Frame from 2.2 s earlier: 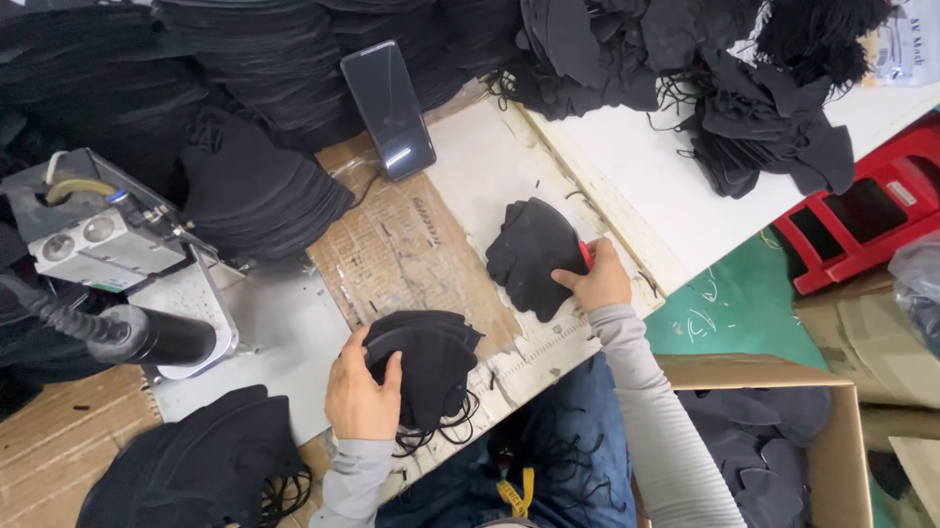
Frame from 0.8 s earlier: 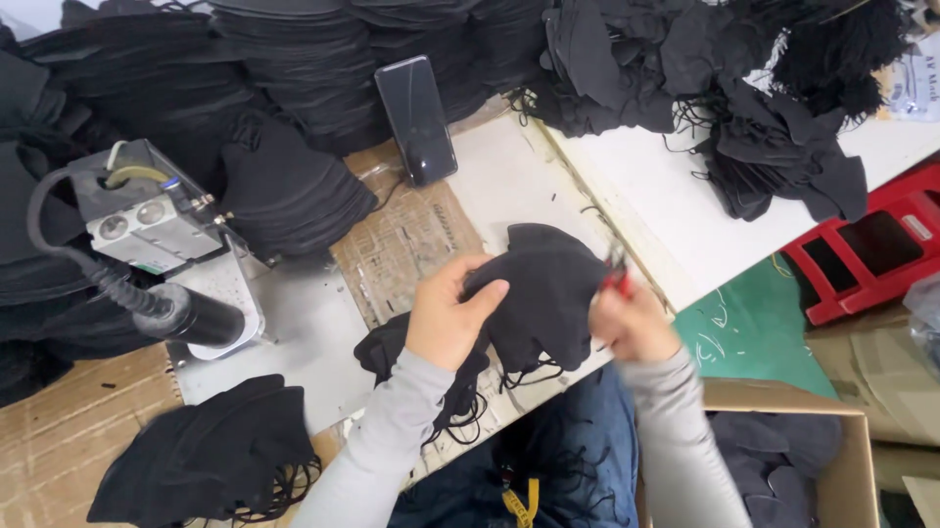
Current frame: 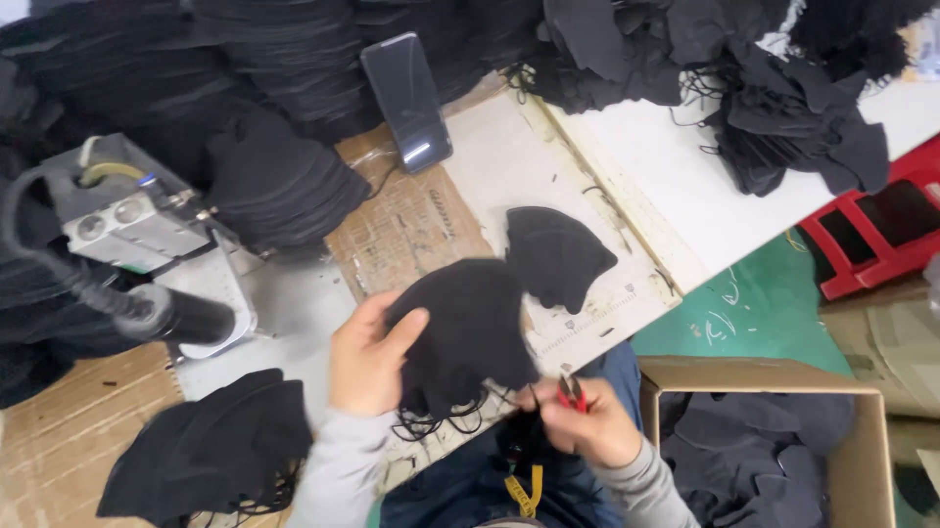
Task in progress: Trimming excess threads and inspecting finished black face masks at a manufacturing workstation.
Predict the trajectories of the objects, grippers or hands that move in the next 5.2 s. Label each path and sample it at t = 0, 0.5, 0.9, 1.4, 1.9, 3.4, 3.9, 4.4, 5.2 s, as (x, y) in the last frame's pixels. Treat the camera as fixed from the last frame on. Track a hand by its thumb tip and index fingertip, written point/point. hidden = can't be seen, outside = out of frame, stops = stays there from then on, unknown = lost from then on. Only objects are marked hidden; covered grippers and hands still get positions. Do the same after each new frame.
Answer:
red-handled thread snips: (573, 393) (648, 257) (595, 256) (682, 218) (637, 266) (694, 226) (712, 161) (588, 269) (634, 233)
black face mask with ear loops: (461, 331) (421, 336) stops
black face mask without loops: (557, 255) (576, 265) (547, 260) (588, 221) (564, 268) hidden hidden hidden hidden
loose pile of black masks: (793, 129) (793, 129) (793, 129) (793, 129) (793, 129) (793, 129) (793, 123) (645, 184) (637, 183)
left hand: (418, 317)/(412, 298) (383, 338)/(351, 310) (370, 344)/(352, 320) (362, 347)/(346, 323) (351, 338)/(340, 314) unknown
right hand: (560, 395)/(548, 380) (622, 265)/(633, 257) (577, 263)/(602, 249) (653, 226)/(658, 218) (611, 282)/(627, 271) (675, 225)/(690, 213) (709, 172)/(749, 142) (602, 271)/(610, 224) (600, 225)/(598, 221)

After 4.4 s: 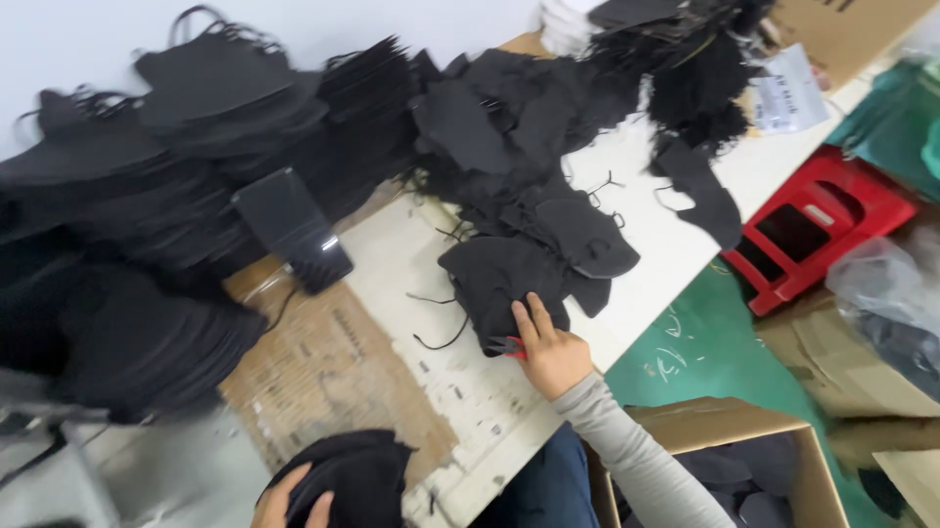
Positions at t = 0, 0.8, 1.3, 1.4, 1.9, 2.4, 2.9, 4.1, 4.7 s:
red-handled thread snips: (511, 349) (539, 311) (575, 426) (594, 432) (503, 478) (502, 490) (581, 476) outside (624, 489)
black face mask with ear loops: hidden (476, 294) (432, 360) (436, 370) (448, 396) (463, 409) (497, 509) (398, 473) (387, 446)
left hand: (322, 499)/(298, 473) (377, 465)/(373, 439) (420, 384)/(428, 370) (420, 394)/(428, 378) (437, 421)/(447, 397) (445, 430)/(459, 405) outside/(489, 507) (391, 492)/(409, 447) (389, 469)/(359, 452)
right hand: (525, 346)/(520, 302) (507, 310)/(504, 306) (576, 409)/(548, 399) (607, 413)/(571, 401) (500, 488)/(488, 447) (503, 506)/(497, 462) (549, 478)/(566, 491) outside/(503, 508) (609, 510)/(603, 474)

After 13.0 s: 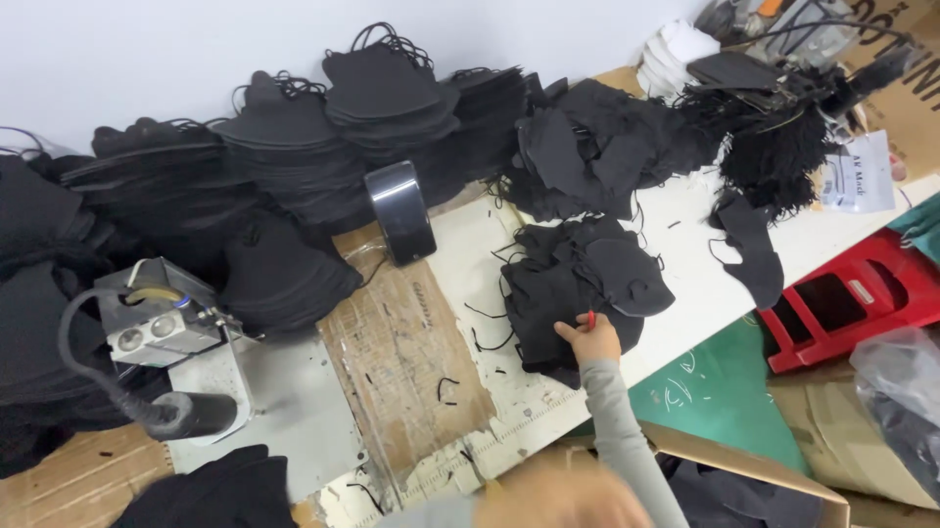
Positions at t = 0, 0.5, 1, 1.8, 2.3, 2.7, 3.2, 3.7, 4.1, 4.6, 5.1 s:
red-handled thread snips: (590, 318) (582, 295) (589, 294) (562, 414) (559, 434) (611, 387) (562, 445) (530, 444) (465, 392) (537, 365) (563, 332)
black face mask: hidden hidden (541, 299) (494, 351) (511, 366) (519, 368) (518, 377) (538, 389) (400, 430) (420, 406) (404, 400)
black face mask: hidden hidden hidden hidden hidden hidden hidden hidden hidden (538, 312) (549, 377)
right hand: (557, 327)/(580, 322) (559, 302)/(583, 301) (572, 292)/(577, 297) (559, 425)/(557, 386) (564, 445)/(559, 410) (597, 404)/(580, 374) (572, 446)/(555, 415) (532, 464)/(534, 423) (476, 402)/(463, 380) (544, 367)/(538, 345) (554, 342)/(544, 322)

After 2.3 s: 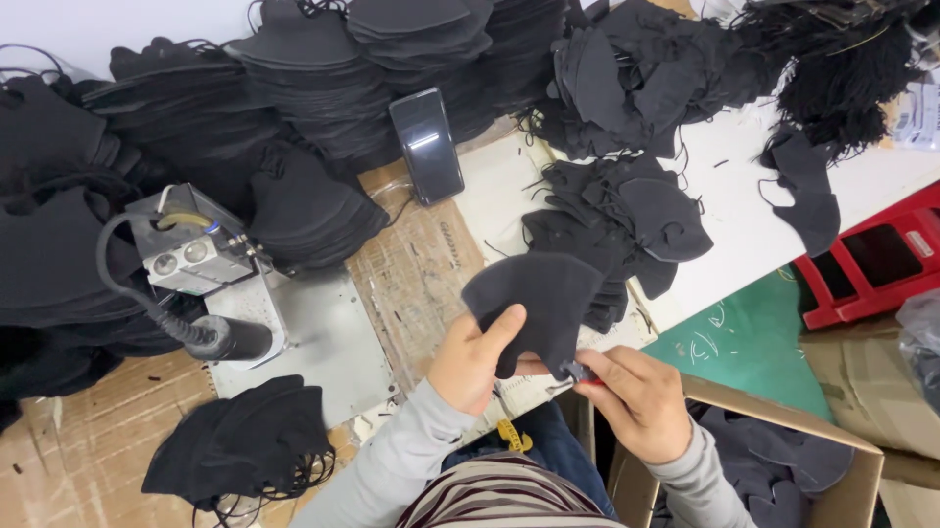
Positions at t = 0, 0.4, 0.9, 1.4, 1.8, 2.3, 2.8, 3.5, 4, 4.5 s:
red-handled thread snips: (582, 375) (639, 333) (584, 386) (551, 383) (487, 334) (561, 311) (592, 273) (560, 375) (553, 375) (552, 381)
black face mask: (536, 301) (543, 305) (541, 312) (563, 324) (422, 365) (442, 345) (425, 331) stops
black face mask: hidden hidden hidden hidden hidden (565, 258) (574, 322) (563, 301) (556, 300) (555, 305)
left hand: (515, 310)/(535, 297) (525, 318)/(525, 296) (526, 325)/(522, 324) (546, 339)/(536, 343) (412, 381)/(406, 368) (435, 353)/(396, 311) (540, 328)/(526, 325) (526, 322)/(531, 312) (524, 328)/(526, 317) (523, 331)/(528, 313)
right hand: (585, 387)/(583, 352) (622, 349)/(607, 319) (594, 387)/(579, 356) (553, 402)/(556, 362) (498, 344)/(486, 322) (569, 314)/(564, 291) (581, 284)/(572, 263) (554, 384)/(556, 351) (546, 388)/(549, 352) (546, 392)/(548, 356)

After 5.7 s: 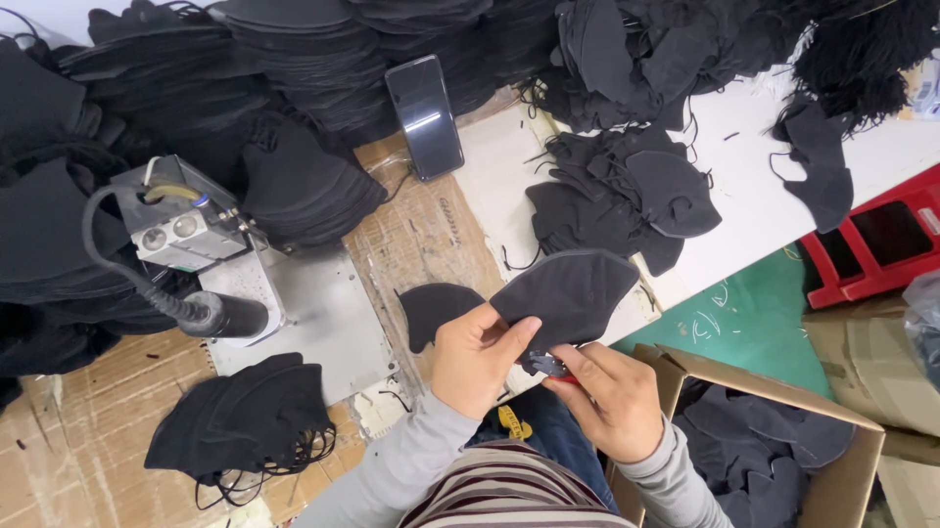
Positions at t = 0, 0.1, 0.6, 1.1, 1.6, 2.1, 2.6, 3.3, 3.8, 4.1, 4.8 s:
red-handled thread snips: (554, 368) (553, 368) (544, 395) (585, 374) (575, 372) (625, 305) (569, 233) (595, 361) (582, 361) (597, 364) (593, 377)
black face mask: (566, 298) (561, 298) (569, 311) (533, 300) (538, 298) (439, 318) (429, 313) stops
black face mask: hidden hidden hidden hidden hidden (577, 231) (556, 234) (539, 262) (561, 279) (575, 282) (600, 301)
left hand: (534, 326)/(534, 309) (532, 326)/(533, 305) (534, 333)/(531, 328) (502, 315)/(506, 282) (505, 311)/(507, 284) (422, 332)/(399, 323) (413, 338)/(405, 323) (533, 305)/(533, 301) (559, 325)/(557, 326) (572, 328)/(570, 327) (587, 344)/(589, 325)
right hand: (551, 385)/(556, 349) (551, 385)/(556, 349) (555, 402)/(559, 370) (581, 389)/(584, 346) (572, 389)/(577, 345) (611, 304)/(619, 295) (559, 235)/(571, 229) (606, 365)/(600, 333) (579, 375)/(582, 333) (592, 381)/(593, 337) (603, 398)/(608, 359)

